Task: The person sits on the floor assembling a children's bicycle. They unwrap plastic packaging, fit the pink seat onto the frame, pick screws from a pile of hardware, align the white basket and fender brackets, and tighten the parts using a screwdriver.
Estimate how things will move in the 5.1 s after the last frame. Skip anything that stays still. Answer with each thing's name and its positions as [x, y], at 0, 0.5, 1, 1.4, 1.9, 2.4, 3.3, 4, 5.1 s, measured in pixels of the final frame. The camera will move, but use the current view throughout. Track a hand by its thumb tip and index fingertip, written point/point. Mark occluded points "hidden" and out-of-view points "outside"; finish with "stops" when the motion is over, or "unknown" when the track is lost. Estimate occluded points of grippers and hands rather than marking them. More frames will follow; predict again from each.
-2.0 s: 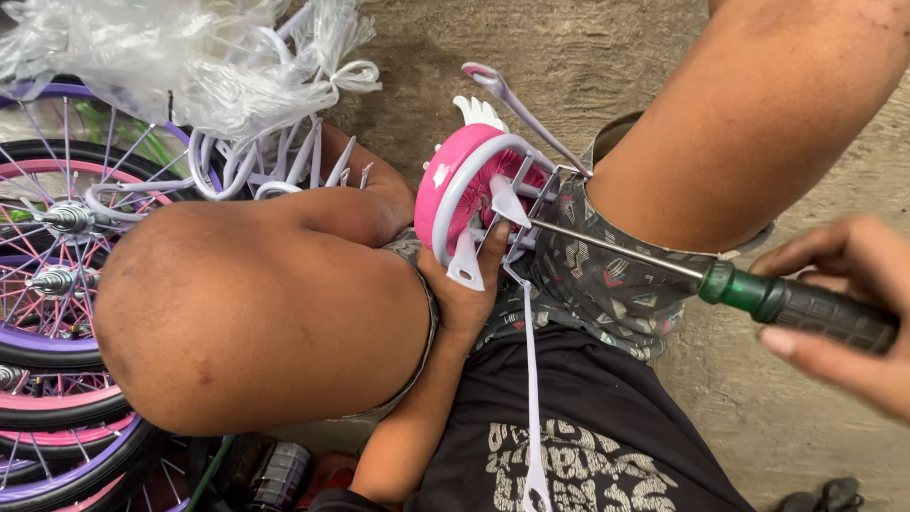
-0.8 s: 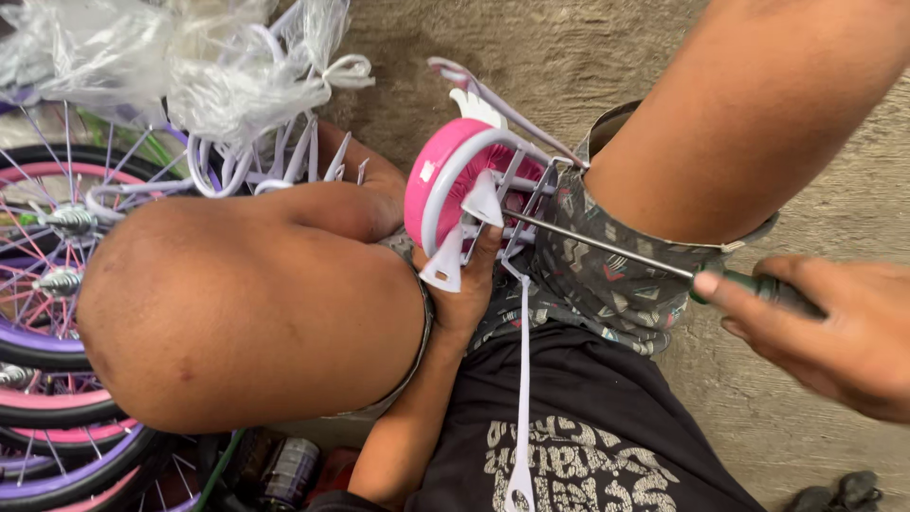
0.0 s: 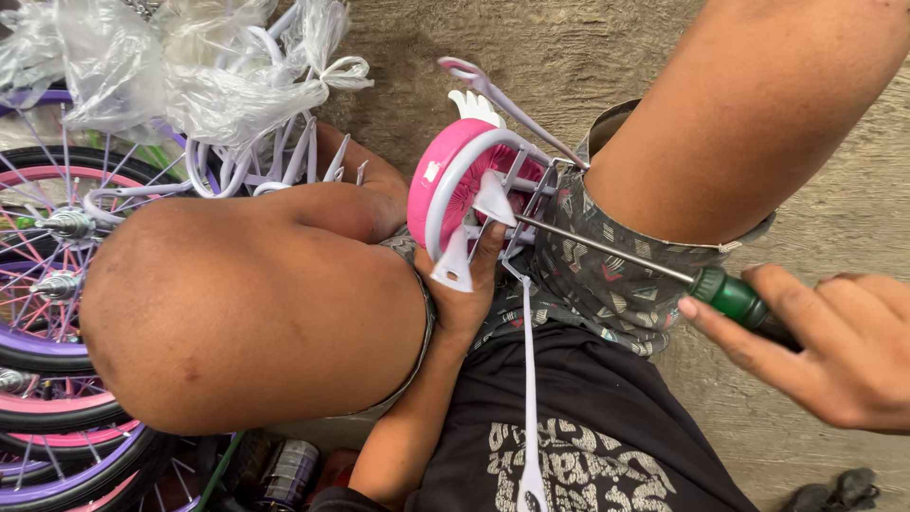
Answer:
green-handled screwdriver: [692, 282] [699, 277] [676, 277] [681, 274] [681, 276] [671, 285] [651, 292] [644, 299] [639, 316]
pink seat with rack and winged backrest: [475, 193] [473, 186] [473, 185] [472, 183] [474, 184] [464, 195] [489, 214] [490, 216] [487, 225]
left hand: [499, 224]/[481, 219] [498, 216]/[478, 208] [493, 220]/[470, 202] [490, 211]/[469, 197] [397, 254]/[435, 190] [389, 230]/[417, 205] [478, 215]/[480, 172] [477, 221]/[486, 180] [499, 237]/[496, 200]
right hand: [736, 336]/[688, 309] [772, 324]/[779, 256] [742, 342]/[698, 307] [734, 327]/[683, 297] [737, 332]/[682, 300] [733, 341]/[673, 311] [716, 329]/[651, 314] [707, 339]/[649, 313] [695, 363]/[658, 321]

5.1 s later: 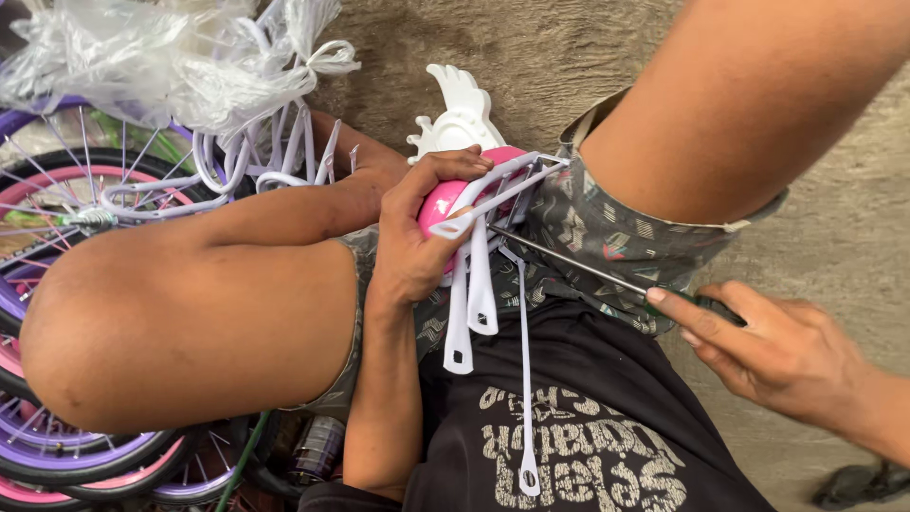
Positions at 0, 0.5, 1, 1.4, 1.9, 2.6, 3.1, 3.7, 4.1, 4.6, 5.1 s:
green-handled screwdriver: [640, 290] [643, 294] [634, 292] [638, 297] [631, 305] [628, 330] [628, 318] [638, 331] [620, 329] [643, 331] [631, 329]
pink seat with rack and winged backrest: [471, 202] [480, 200] [474, 200] [475, 203] [467, 213] [464, 229] [463, 236] [463, 244] [463, 245] stops
left hand: [481, 214]/[480, 176] [473, 219]/[482, 167] [468, 222]/[474, 172] [472, 223]/[469, 179] [469, 234]/[463, 190] [457, 268]/[458, 217] [451, 279]/[451, 232] [454, 287]/[454, 236] [450, 292]/[451, 247] stops
right hand: [699, 337]/[659, 295] [702, 334]/[692, 295] [684, 338]/[647, 301] [690, 320]/[668, 291] [676, 349]/[644, 315] [676, 381]/[683, 335] [670, 360]/[644, 318] [693, 388]/[681, 346] [654, 380]/[629, 335] [696, 383]/[689, 330] [666, 371]/[643, 341]

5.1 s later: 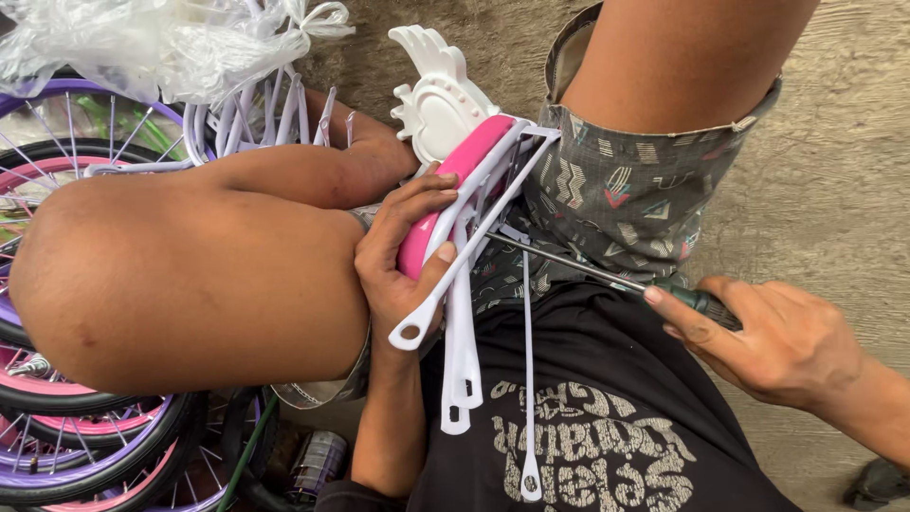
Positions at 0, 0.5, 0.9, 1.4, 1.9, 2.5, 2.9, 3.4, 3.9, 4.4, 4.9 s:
green-handled screwdriver: [640, 287] [648, 285] [730, 192] outside outside outside outside outside outside outside outside
pink seat with rack and winged backrest: [465, 195] [463, 192] [451, 173] [398, 119] [401, 67] outside outside outside outside outside [216, 56]
left hand: [455, 241]/[451, 196] [457, 237]/[452, 188] [388, 193]/[382, 142] [173, 198]/[177, 104] [153, 112]/[180, 27] [191, 3]/outside outside outside outside outside [185, 102]/[202, 63]
right hand: [680, 330]/[654, 296] [693, 316]/[667, 269] [752, 253]/[735, 219] outside outside outside outside [537, 42]/[539, 19] outside outside outside

